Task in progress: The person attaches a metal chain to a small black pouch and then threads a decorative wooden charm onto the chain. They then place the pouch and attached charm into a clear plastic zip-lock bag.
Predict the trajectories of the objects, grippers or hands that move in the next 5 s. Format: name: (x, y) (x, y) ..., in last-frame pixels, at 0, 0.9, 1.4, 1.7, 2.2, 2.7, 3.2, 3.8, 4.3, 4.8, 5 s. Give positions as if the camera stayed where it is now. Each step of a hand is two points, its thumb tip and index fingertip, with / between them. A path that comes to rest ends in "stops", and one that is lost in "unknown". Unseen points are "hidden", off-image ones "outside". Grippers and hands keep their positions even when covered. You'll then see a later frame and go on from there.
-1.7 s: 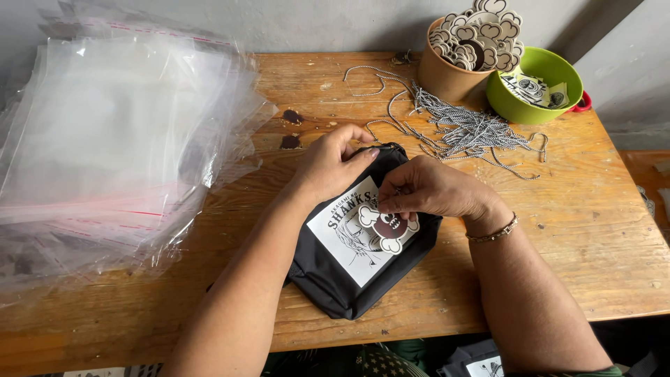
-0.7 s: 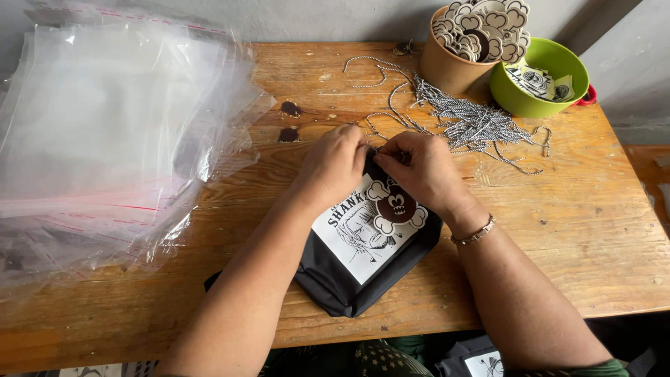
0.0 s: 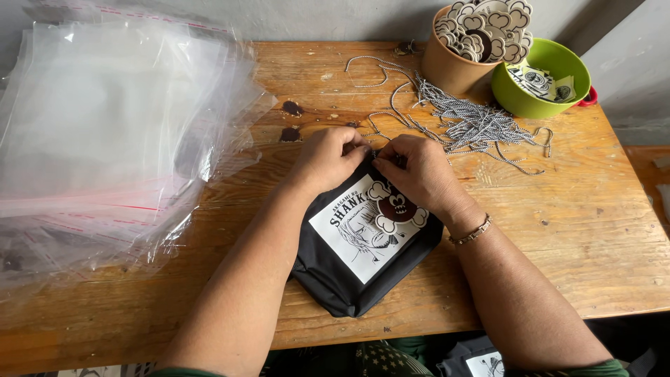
black pouch with white printed patch: (363, 231) (372, 239) stops
left hand: (365, 150)/(366, 148) (374, 152)/(375, 148) (376, 156)/(380, 152) (377, 157)/(380, 155) (379, 152)/(380, 150) (372, 157)/(373, 150) (377, 159)/(372, 159) (374, 156)/(370, 158) (363, 150)/(363, 156) (369, 144)/(366, 147) (374, 147)/(371, 149)
right hand: (381, 167)/(383, 164) (382, 154)/(384, 153) (390, 160)/(393, 160) (387, 161)/(388, 161) (380, 161)/(380, 159) (378, 161)/(381, 158) (377, 164)/(380, 161) (378, 163)/(381, 159) (378, 159)/(382, 158) (372, 152)/(372, 149) (379, 159)/(382, 160)

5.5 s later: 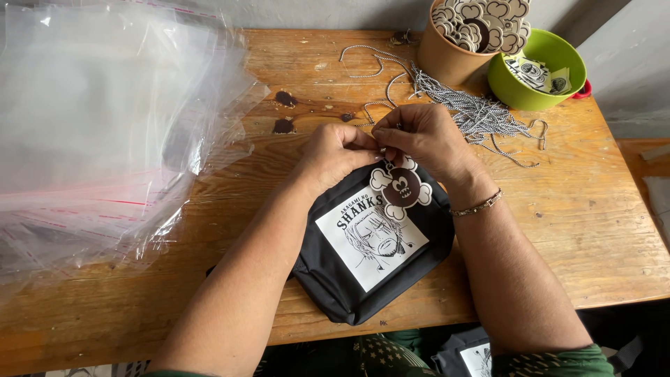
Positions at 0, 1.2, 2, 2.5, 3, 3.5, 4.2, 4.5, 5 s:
left hand: (386, 157)/(383, 145) (381, 146)/(375, 145) (377, 135)/(375, 137) (375, 125)/(372, 129) (379, 122)/(378, 125) (388, 123)/(386, 131) (381, 145)/(391, 133) (383, 141)/(391, 136) (383, 132)/(383, 140)
right hand: (376, 137)/(377, 135) (379, 149)/(369, 141) (380, 145)/(378, 141) (386, 136)/(388, 140) (383, 148)/(384, 152) (383, 141)/(386, 144) (387, 152)/(389, 141) (389, 143)/(386, 136) (390, 156)/(389, 146)

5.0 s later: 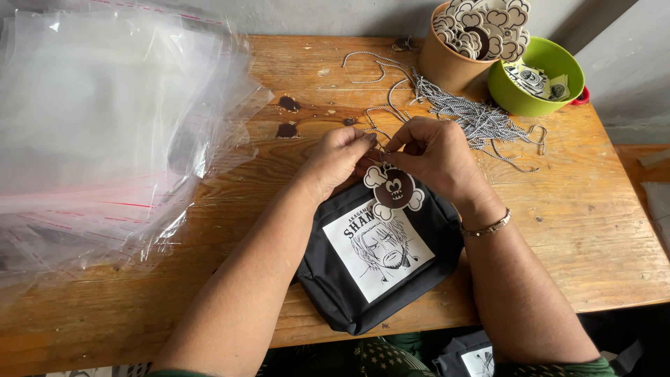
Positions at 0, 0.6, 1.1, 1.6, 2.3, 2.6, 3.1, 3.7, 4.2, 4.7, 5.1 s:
wooden skull charm with metal chain: (395, 188) (393, 188) (393, 189) (394, 190) (394, 189) (394, 190) (395, 191) (402, 188) (402, 189) (398, 191) (400, 203)
left hand: (385, 136)/(385, 144) (380, 144)/(382, 146) (382, 136)/(380, 129) (394, 136)/(390, 134) (390, 152)/(389, 149) (396, 158)/(391, 154) (391, 153)/(393, 144) (387, 143)/(386, 149) (380, 141)/(382, 147) (387, 168)/(385, 144) (382, 179)/(389, 156)
right hand: (392, 161)/(391, 151) (385, 150)/(392, 143) (382, 154)/(393, 140) (382, 155)/(389, 150) (394, 143)/(397, 142) (395, 149)/(400, 145) (392, 148)/(396, 137) (392, 146)/(392, 138) (396, 166)/(392, 155) (398, 173)/(394, 162) (402, 185)/(400, 174)

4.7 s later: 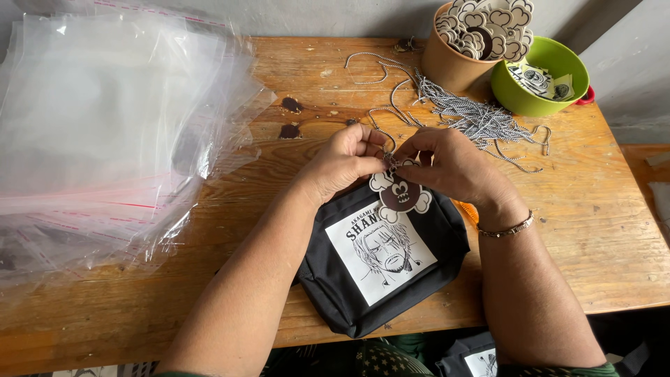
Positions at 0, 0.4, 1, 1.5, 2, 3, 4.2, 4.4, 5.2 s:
black pouch with white printed patch: (381, 252) (380, 254) (378, 265) (381, 261) (378, 251) (357, 236) (367, 203) (373, 205) (365, 212)
wooden skull charm with metal chain: (400, 192) (402, 204) (405, 225) (409, 226) (415, 229) (387, 295) (412, 243) (412, 241) (398, 257)
clear plastic zip-lock bag: (89, 111) (89, 111) (89, 111) (89, 111) (89, 111) (89, 111) (89, 111) (89, 111) (106, 112)
left hand: (389, 168)/(386, 144) (383, 180)/(391, 156) (393, 224)/(379, 179) (328, 205)/(302, 173) (330, 224)/(312, 192) (361, 165)/(345, 168) (351, 129)/(340, 147) (349, 137)/(335, 136) (90, 162)/(58, 166)
right hand: (399, 173)/(396, 162) (404, 185)/(401, 174) (410, 192)/(406, 175) (408, 201)/(405, 180) (415, 217)/(415, 184) (376, 167)/(369, 125) (366, 166)/(376, 160) (379, 169)/(392, 150) (195, 186)/(205, 169)

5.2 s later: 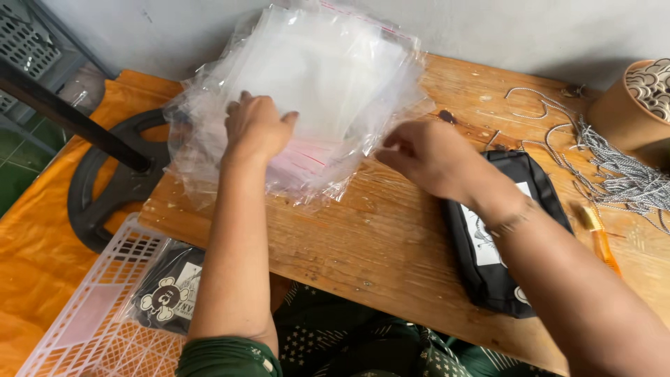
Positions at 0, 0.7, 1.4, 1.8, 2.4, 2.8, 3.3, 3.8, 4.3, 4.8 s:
black pouch with white printed patch: (505, 230) (505, 230) (505, 230) (505, 230) (505, 230) (503, 227) (578, 222) (580, 226) (528, 245) (526, 244)
wooden skull charm with metal chain: (523, 293) (523, 293) (523, 293) (523, 293) (523, 293) (540, 271) (632, 273) (636, 278) (587, 289) (585, 284)
clear plastic zip-lock bag: (306, 84) (302, 85) (340, 84) (409, 111) (442, 121) (440, 109) (442, 111) (447, 119) (448, 114) (455, 114)
left hand: (293, 116)/(268, 113) (292, 124)/(285, 124) (381, 129)/(379, 137) (477, 151)/(468, 154) (465, 150)/(465, 157) (469, 153)/(477, 149) (456, 155)/(512, 109) (475, 168)/(510, 165) (484, 159)/(494, 149) (490, 163)/(498, 156)
right hand: (379, 155)/(383, 146) (332, 137)/(338, 129) (431, 88)/(423, 100) (484, 139)/(494, 107) (541, 180)/(568, 161) (513, 215)/(533, 190) (605, 201)/(600, 172) (607, 207)/(602, 182) (544, 220)/(561, 203) (539, 219)/(547, 190)

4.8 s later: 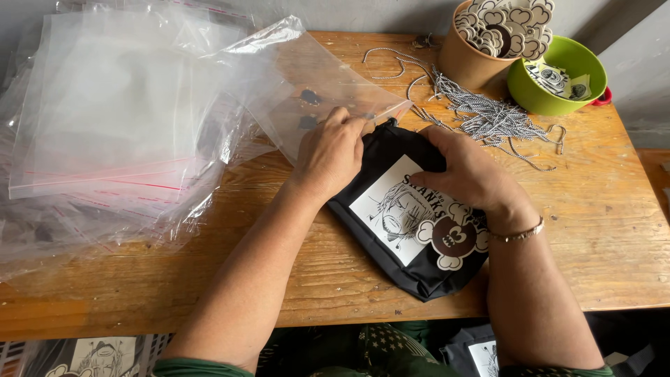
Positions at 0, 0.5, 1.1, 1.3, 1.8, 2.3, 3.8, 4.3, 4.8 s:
black pouch with white printed patch: (403, 210) (397, 208) (398, 189) (401, 179) (393, 162) (373, 153) (362, 149) (367, 159) (369, 161)
wooden skull charm with metal chain: (453, 236) (437, 234) (437, 218) (439, 210) (421, 196) (402, 189) (380, 184) (392, 193) (393, 194)
clear plastic zip-lock bag: (309, 94) (322, 86) (362, 75) (359, 73) (349, 76) (341, 73) (354, 71) (345, 83) (348, 84)
left hand: (355, 138)/(362, 127) (365, 133)/(375, 117) (326, 143)/(321, 128) (323, 146)/(324, 129) (357, 168)/(339, 157) (349, 108)/(332, 117) (335, 142)/(312, 114) (335, 157)/(316, 132) (328, 161)/(319, 143)
right hand: (413, 179)/(415, 148) (402, 178)/(418, 124) (404, 153)/(411, 113) (416, 140)/(426, 98) (422, 131)/(430, 118) (404, 132)/(418, 120) (402, 144)/(410, 126) (404, 176)/(407, 131) (410, 197)/(402, 137)

